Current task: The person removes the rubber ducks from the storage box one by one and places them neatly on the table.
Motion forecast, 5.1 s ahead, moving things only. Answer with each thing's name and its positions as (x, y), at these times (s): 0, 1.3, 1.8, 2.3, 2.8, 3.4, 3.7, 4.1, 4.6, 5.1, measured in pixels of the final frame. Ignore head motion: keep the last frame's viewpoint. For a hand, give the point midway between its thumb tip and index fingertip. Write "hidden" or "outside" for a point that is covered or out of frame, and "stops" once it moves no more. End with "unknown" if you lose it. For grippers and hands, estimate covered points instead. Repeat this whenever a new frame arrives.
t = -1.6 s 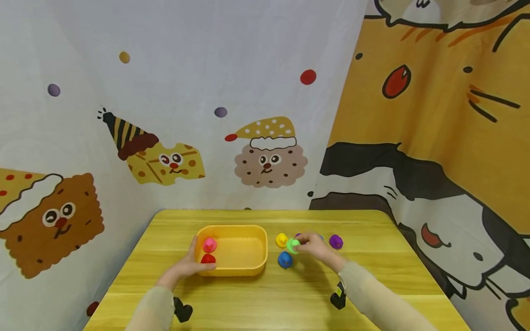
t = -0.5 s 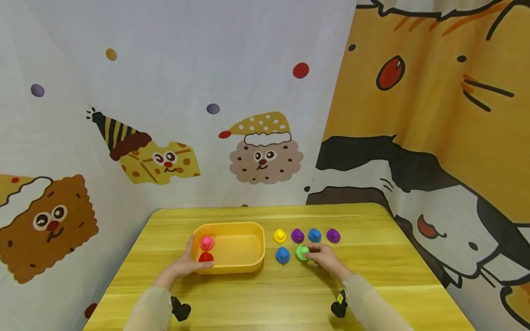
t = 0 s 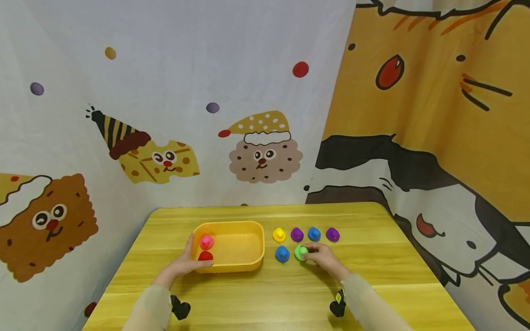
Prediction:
right hand: (303, 254) (296, 240) (270, 226) (248, 220) (227, 227) (212, 235) (210, 236) (209, 240) (206, 241) (203, 244)

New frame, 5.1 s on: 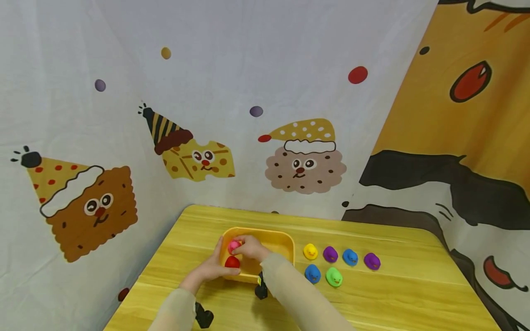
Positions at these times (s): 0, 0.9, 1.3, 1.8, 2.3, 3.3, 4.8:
pink rubber duck: (234, 246) (235, 248) (237, 245) (241, 241) (255, 239) (275, 242) (310, 247)
right hand: (232, 249) (235, 249) (237, 245) (242, 241) (256, 240) (278, 243) (313, 246)

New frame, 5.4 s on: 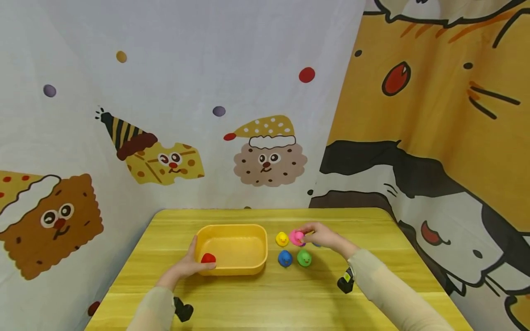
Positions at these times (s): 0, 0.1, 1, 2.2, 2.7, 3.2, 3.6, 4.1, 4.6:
pink rubber duck: (297, 238) (299, 238) (319, 245) (322, 258) stops
right hand: (300, 237) (303, 237) (324, 246) (327, 257) (325, 258) (325, 252) (315, 243) (287, 237) (254, 234)

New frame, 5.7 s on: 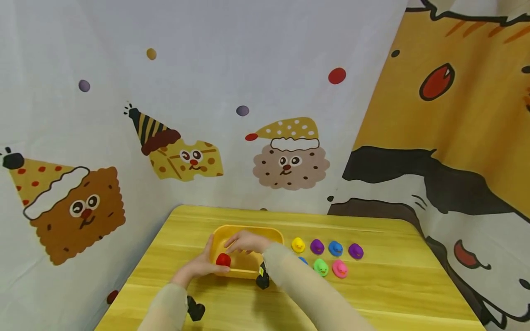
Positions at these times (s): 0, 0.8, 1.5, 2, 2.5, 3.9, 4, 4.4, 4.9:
red rubber duck: (223, 260) (223, 260) (223, 260) (223, 260) (227, 254) (249, 247) (251, 246) (257, 242) (272, 237)
right hand: (226, 251) (223, 260) (223, 262) (224, 263) (227, 255) (250, 247) (252, 246) (259, 241) (274, 236)

